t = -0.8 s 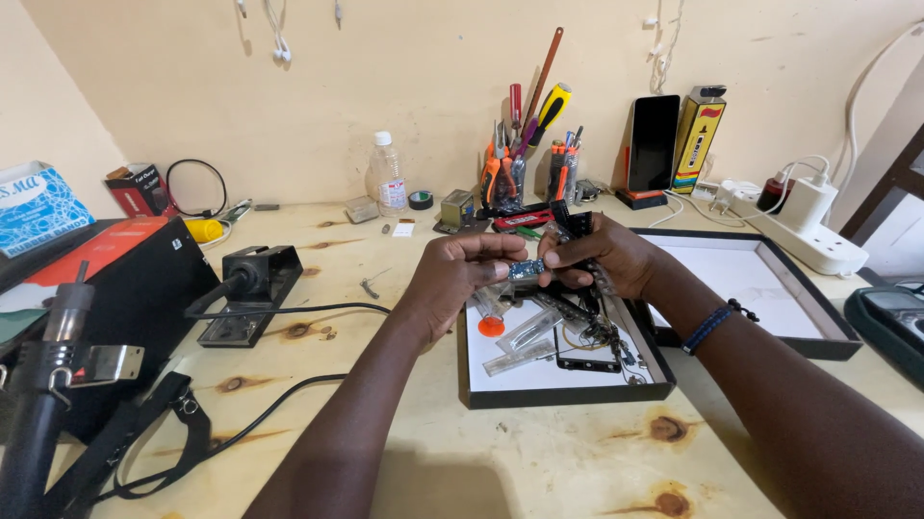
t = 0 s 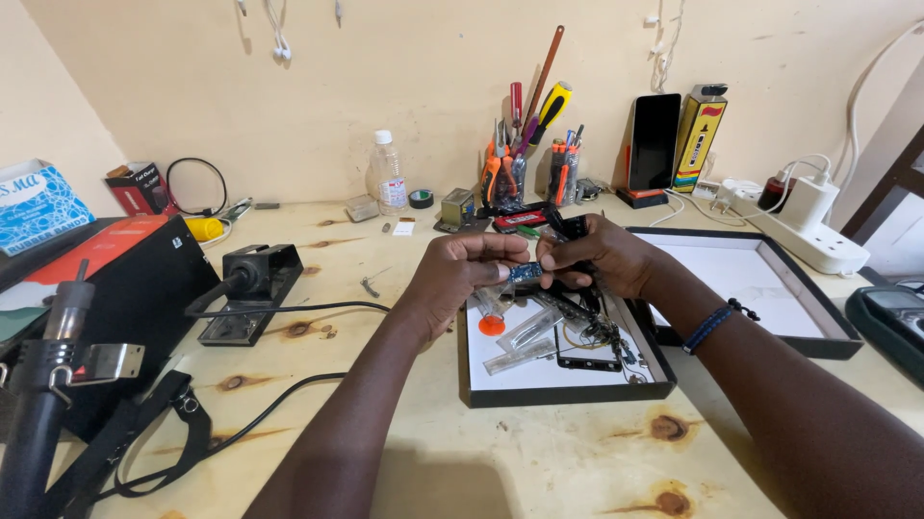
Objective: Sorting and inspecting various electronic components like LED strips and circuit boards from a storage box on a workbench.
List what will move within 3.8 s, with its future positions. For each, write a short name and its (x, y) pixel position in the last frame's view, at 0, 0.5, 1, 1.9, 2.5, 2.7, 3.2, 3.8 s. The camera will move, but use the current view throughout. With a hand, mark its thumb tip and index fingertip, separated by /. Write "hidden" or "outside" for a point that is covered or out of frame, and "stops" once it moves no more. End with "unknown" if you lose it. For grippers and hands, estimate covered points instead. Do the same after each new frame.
small blue circuit board: (524, 271) (523, 273) (523, 286) (549, 369) stops
black LED strip: (576, 235) (572, 236) (571, 233) (550, 308) (560, 338) (540, 338) stops
clear plastic bag: (488, 300) (488, 300) (488, 300) (490, 289) (507, 297) (513, 300) (521, 295) (497, 298)
black box lid with white interior: (739, 288) (739, 288) (739, 288) (739, 288) (739, 288) (739, 288) (739, 288) (708, 225)
left hand: (507, 273)/(522, 243) (507, 259)/(515, 242) (511, 287)/(521, 270) (485, 252)/(497, 241) (554, 315)/(556, 311) (509, 267)/(517, 256) (500, 293)/(506, 289) (477, 249)/(479, 238)
right hand: (541, 265)/(542, 258) (538, 264)/(542, 260) (540, 263)/(542, 260) (549, 286)/(524, 285) (596, 221)/(587, 214) (618, 220)/(609, 214) (646, 235)/(630, 219) (694, 138)/(665, 122)

